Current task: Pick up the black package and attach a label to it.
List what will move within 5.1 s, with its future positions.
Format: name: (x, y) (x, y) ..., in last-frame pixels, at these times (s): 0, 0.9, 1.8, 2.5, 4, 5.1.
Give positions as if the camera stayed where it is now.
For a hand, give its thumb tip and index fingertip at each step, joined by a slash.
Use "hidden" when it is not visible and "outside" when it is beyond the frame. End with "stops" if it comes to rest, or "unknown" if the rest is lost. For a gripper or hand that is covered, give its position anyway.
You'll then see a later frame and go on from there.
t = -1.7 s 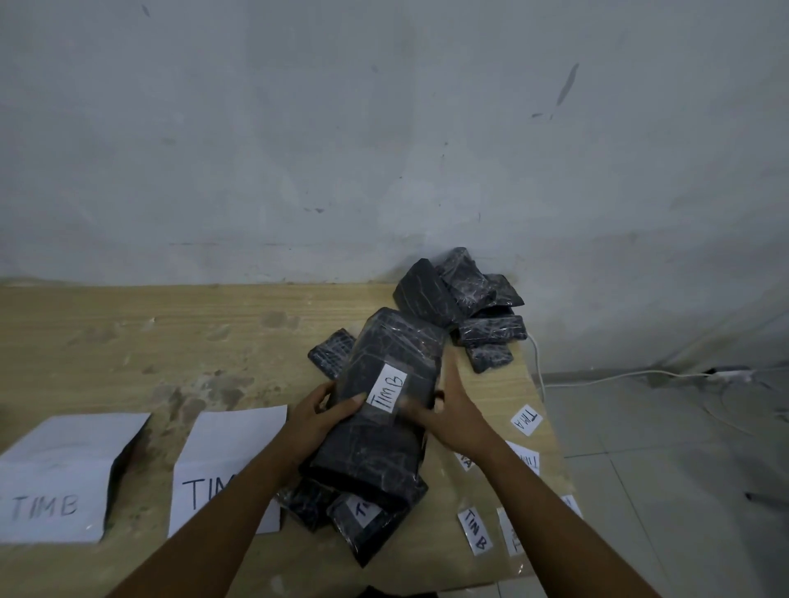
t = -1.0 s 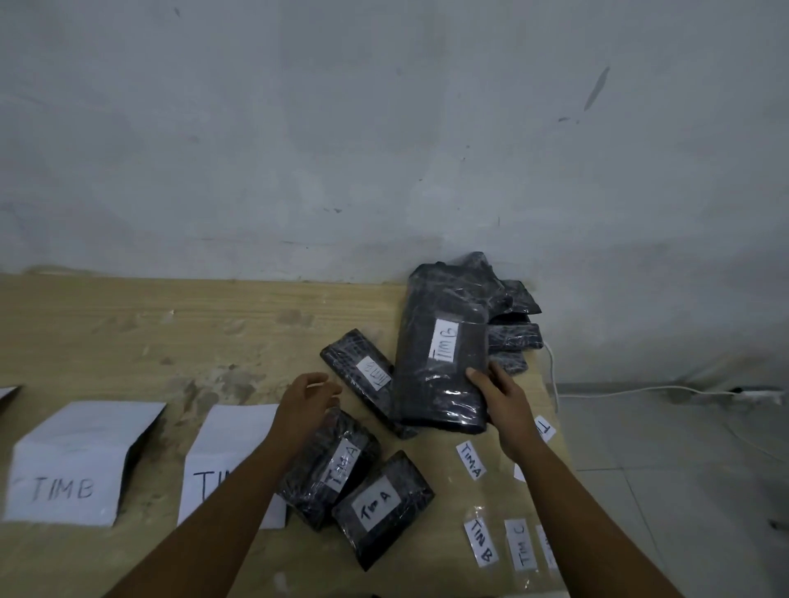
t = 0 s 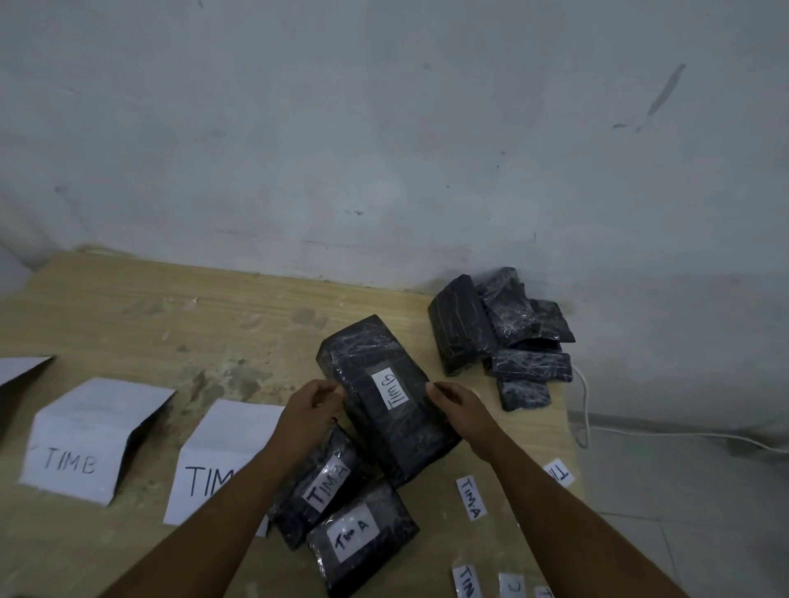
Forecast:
large black package labelled TIM B: (388, 397) (359, 400) stops
medium black wrapped package: (459, 324) (459, 324) (438, 314) (420, 413) (409, 492) (436, 502)
white TIM B label: (466, 582) (466, 582) (466, 582) (466, 582) (485, 586) (448, 498)
left hand: (341, 388)/(344, 391) (377, 378)/(383, 379) (376, 387)/(380, 393) (390, 414)/(381, 401) (392, 454)/(392, 432) (430, 494)/(424, 444)
right hand: (424, 384)/(422, 392) (474, 350)/(484, 352) (457, 351)/(465, 341) (477, 464)/(479, 459) (502, 584)/(493, 591) (437, 487)/(473, 430)

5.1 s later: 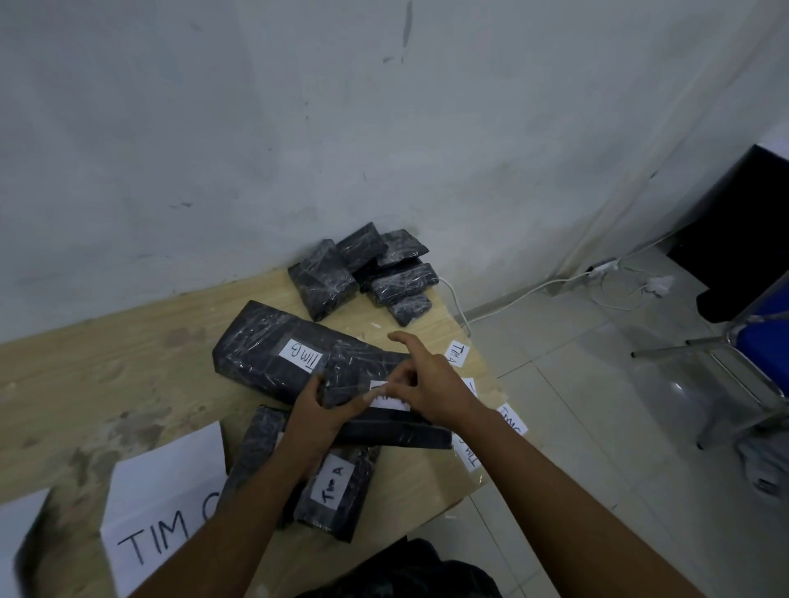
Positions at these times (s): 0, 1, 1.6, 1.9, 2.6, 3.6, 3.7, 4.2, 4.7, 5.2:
medium black wrapped package: (382, 397) (388, 384) (390, 380) (390, 379) (385, 380) (389, 371) (390, 374) (399, 375) (373, 375) (319, 350)
white TIM B label: (390, 396) (395, 381) (396, 378) (396, 376) (393, 370) (395, 370) (396, 373) (404, 372) (375, 373) (320, 345)
left hand: (375, 396)/(353, 370) (378, 373)/(349, 364) (386, 377)/(362, 363) (380, 369)/(356, 360) (362, 350)/(353, 352) (383, 356)/(365, 352) (384, 356)/(365, 354) (386, 365)/(363, 353) (340, 358)/(337, 359) (259, 373)/(261, 376)
right hand: (378, 392)/(385, 336) (399, 373)/(433, 342) (412, 362)/(431, 356) (418, 358)/(431, 356) (396, 374)/(394, 363) (373, 408)/(370, 374) (380, 404)/(373, 377) (426, 357)/(446, 341) (407, 352)/(418, 338) (372, 331)/(377, 326)

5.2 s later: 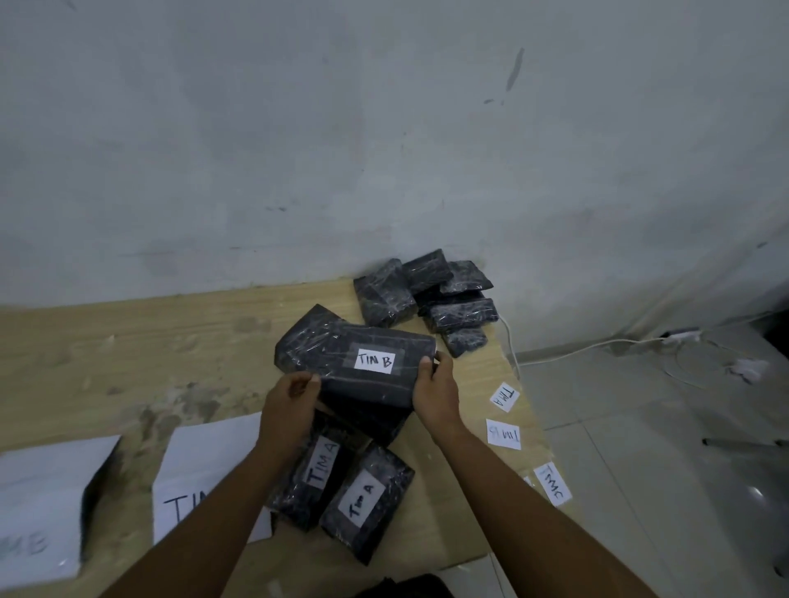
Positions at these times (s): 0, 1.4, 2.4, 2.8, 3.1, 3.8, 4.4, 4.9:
medium black wrapped package: (372, 365) (381, 383) stops
squarish glossy black package: (385, 293) (385, 293) (385, 293) (385, 293) (385, 293) (380, 292) (379, 280) (369, 288)
white TIM C label: hidden (503, 494) (516, 454) (496, 363) (444, 311) (389, 292) (427, 278) (410, 313)
left hand: (315, 375)/(316, 378) (473, 441)/(468, 432) (473, 390)/(468, 383) (443, 328)/(444, 325) (410, 295)/(408, 294) (354, 285)/(350, 285) (383, 261)/(368, 279) (368, 295)/(337, 289)
right hand: (427, 357)/(432, 353) (502, 499)/(509, 495) (517, 452)/(533, 468) (498, 358)/(496, 379) (449, 306)/(443, 318) (390, 289)/(391, 295) (425, 272)/(423, 279) (414, 306)/(406, 310)

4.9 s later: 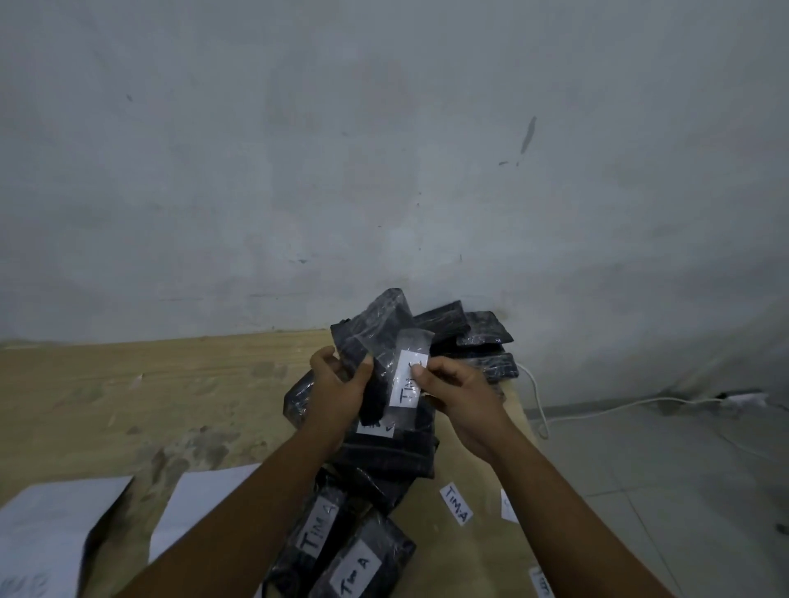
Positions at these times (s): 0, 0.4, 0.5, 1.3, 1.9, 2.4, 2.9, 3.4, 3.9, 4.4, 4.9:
squarish glossy black package: (375, 345) (386, 352) (383, 358) (377, 369) (387, 366) (385, 385) (394, 385) (371, 395) (384, 409) stops
white TIM C label: (408, 379) (407, 379) (401, 382) (394, 361) (389, 370) (385, 380) (391, 374) (366, 381) (368, 395) stops
left hand: (371, 355)/(343, 346) (365, 356)/(396, 360) (343, 336)/(391, 356) (351, 362)/(346, 349) (372, 380)/(352, 351) (379, 383)/(352, 359) (321, 370)/(322, 378) (313, 387)/(317, 389) (334, 396)/(329, 392) (389, 372)/(383, 362) (421, 357)/(417, 347)
right hand: (413, 371)/(406, 374) (415, 372)/(405, 371) (409, 373)/(401, 373) (396, 362)/(398, 369) (393, 364)/(403, 372) (407, 352)/(425, 356) (453, 367)/(438, 392) (424, 376)/(422, 395) (429, 390)/(431, 411) (458, 378)/(460, 394) (467, 389)/(463, 347)

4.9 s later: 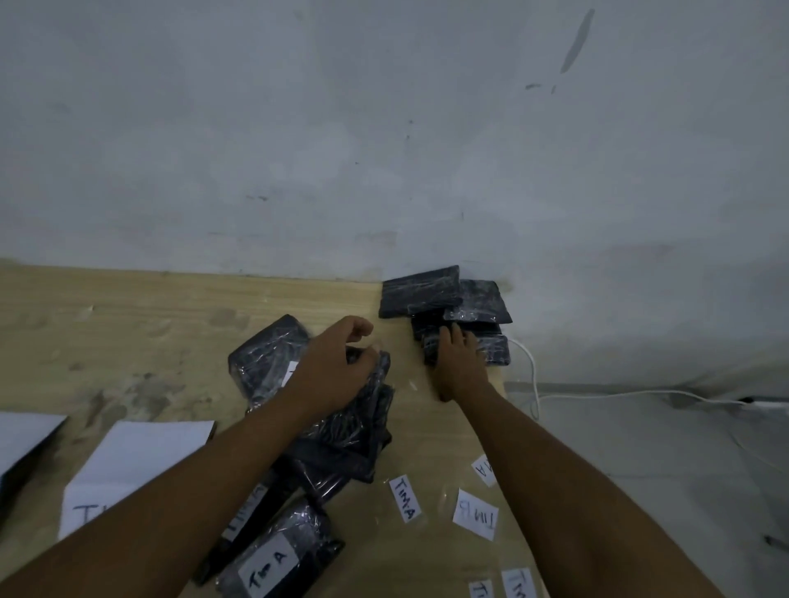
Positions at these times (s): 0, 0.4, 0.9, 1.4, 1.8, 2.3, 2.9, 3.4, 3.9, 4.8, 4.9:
narrow black wrapped package: (469, 350) (468, 352) (474, 380) (445, 505) (379, 561) (357, 558) (364, 533) (406, 524) (404, 524) (404, 512) (398, 519)
white TIM A label: (404, 498) (404, 498) (404, 498) hidden hidden hidden (455, 490) (437, 518) (423, 526) (409, 511) (402, 531)
left hand: (375, 343)/(373, 328) (372, 341)/(373, 328) (390, 380)/(391, 368) (423, 514)/(428, 507) (380, 570)/(379, 552) (364, 591)/(346, 552) (366, 527)/(375, 520) (399, 528)/(404, 498) (409, 528)/(425, 526) (402, 511)/(418, 516) (407, 507)/(410, 523)
right hand: (442, 373)/(447, 324) (445, 378)/(449, 328) (493, 347)/(489, 333) (505, 477)/(472, 451) (458, 513)/(441, 522) (401, 511)/(414, 514) (454, 507)/(459, 508) (426, 548)/(447, 524) (403, 554)/(437, 546) (427, 500)/(416, 494) (411, 511)/(415, 492)

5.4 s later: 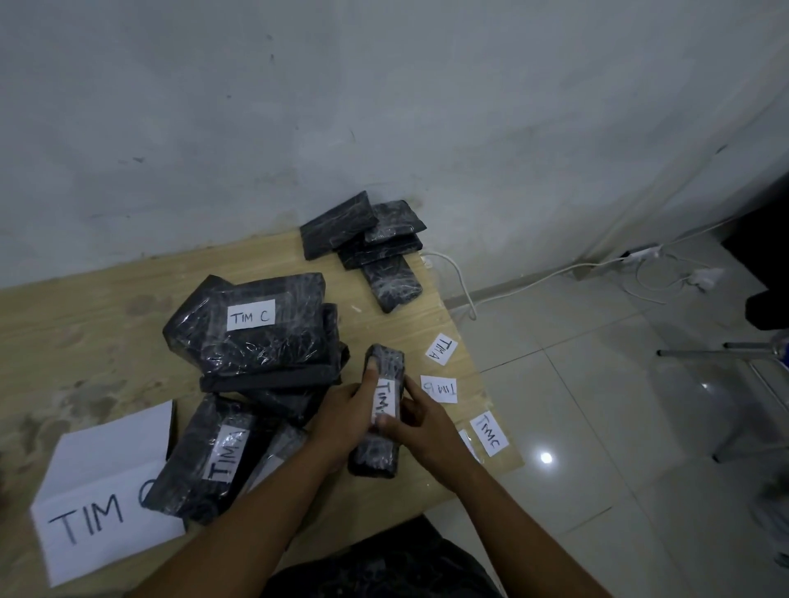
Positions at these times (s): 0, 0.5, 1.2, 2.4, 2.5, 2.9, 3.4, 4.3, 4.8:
narrow black wrapped package: (378, 411) (394, 413) (364, 420) stops
flat black wrapped package: (338, 224) (338, 224) (338, 224) (336, 217) (337, 201) (387, 245) (423, 346) (434, 388) (435, 388)
white TIM C label: (489, 433) (489, 433) (489, 433) (489, 433) (489, 433) (489, 433) (489, 433) (491, 434) (513, 398)
left hand: (376, 358)/(389, 403) (369, 383)/(363, 406) (333, 297)/(329, 289) (297, 236)/(285, 225) (299, 227)/(292, 224) (374, 236)/(373, 257) (418, 354)/(399, 342) (426, 387)/(417, 377) (425, 388)/(419, 378)
right hand: (376, 418)/(388, 372) (382, 419)/(400, 390) (373, 387)/(382, 378) (355, 205)/(363, 209) (361, 204)/(367, 202) (418, 283)/(420, 258) (492, 394)/(485, 378) (487, 435)/(496, 434) (518, 406)/(523, 405)

